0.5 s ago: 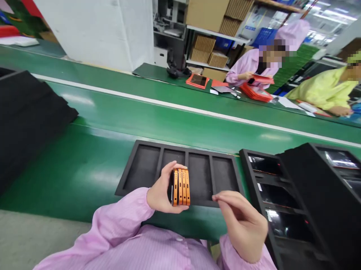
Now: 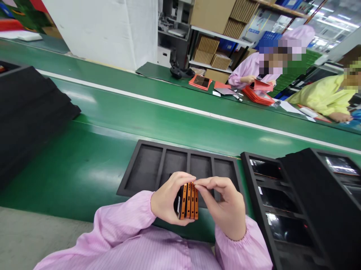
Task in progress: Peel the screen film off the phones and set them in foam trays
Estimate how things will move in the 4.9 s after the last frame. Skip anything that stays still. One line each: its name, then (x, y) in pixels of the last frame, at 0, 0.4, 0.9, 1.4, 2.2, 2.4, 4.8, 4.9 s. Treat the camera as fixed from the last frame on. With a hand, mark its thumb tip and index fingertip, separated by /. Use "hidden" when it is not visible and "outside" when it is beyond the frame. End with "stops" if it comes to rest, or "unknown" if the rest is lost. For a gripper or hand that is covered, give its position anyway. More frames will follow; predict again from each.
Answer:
stack of orange phones: (188, 201) (187, 197) (187, 198) (186, 198) (180, 195) (181, 196) hidden hidden
left hand: (193, 222)/(196, 179) (193, 216)/(196, 178) (193, 216)/(195, 179) (193, 217)/(194, 177) (192, 215)/(188, 169) (192, 215)/(188, 171) unknown
right hand: (200, 186)/(206, 188) (199, 181)/(206, 196) (195, 180)/(196, 181) (198, 181)/(196, 181) (188, 189)/(183, 192) (187, 191)/(185, 194) unknown

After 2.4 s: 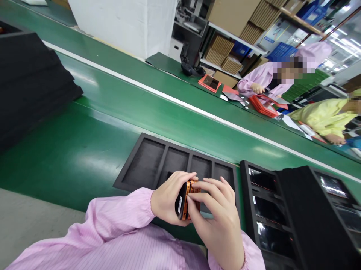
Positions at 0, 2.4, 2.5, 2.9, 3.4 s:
stack of orange phones: (186, 200) hidden hidden hidden (193, 187)

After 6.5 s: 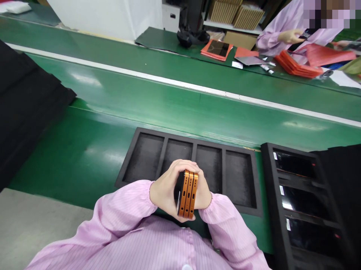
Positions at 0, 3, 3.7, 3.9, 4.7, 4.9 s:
stack of orange phones: (187, 194) (188, 198) (191, 174) (189, 168) (181, 176) (182, 177)
left hand: (194, 229)/(197, 173) (198, 229)/(198, 178) (176, 187)/(204, 186) (177, 160)/(174, 126) (182, 174)/(189, 139) (182, 175)/(189, 140)
right hand: (173, 202)/(183, 170) (195, 199)/(193, 163) (188, 161)/(188, 143) (182, 160)/(200, 136) (180, 170)/(191, 142) (184, 173)/(191, 142)

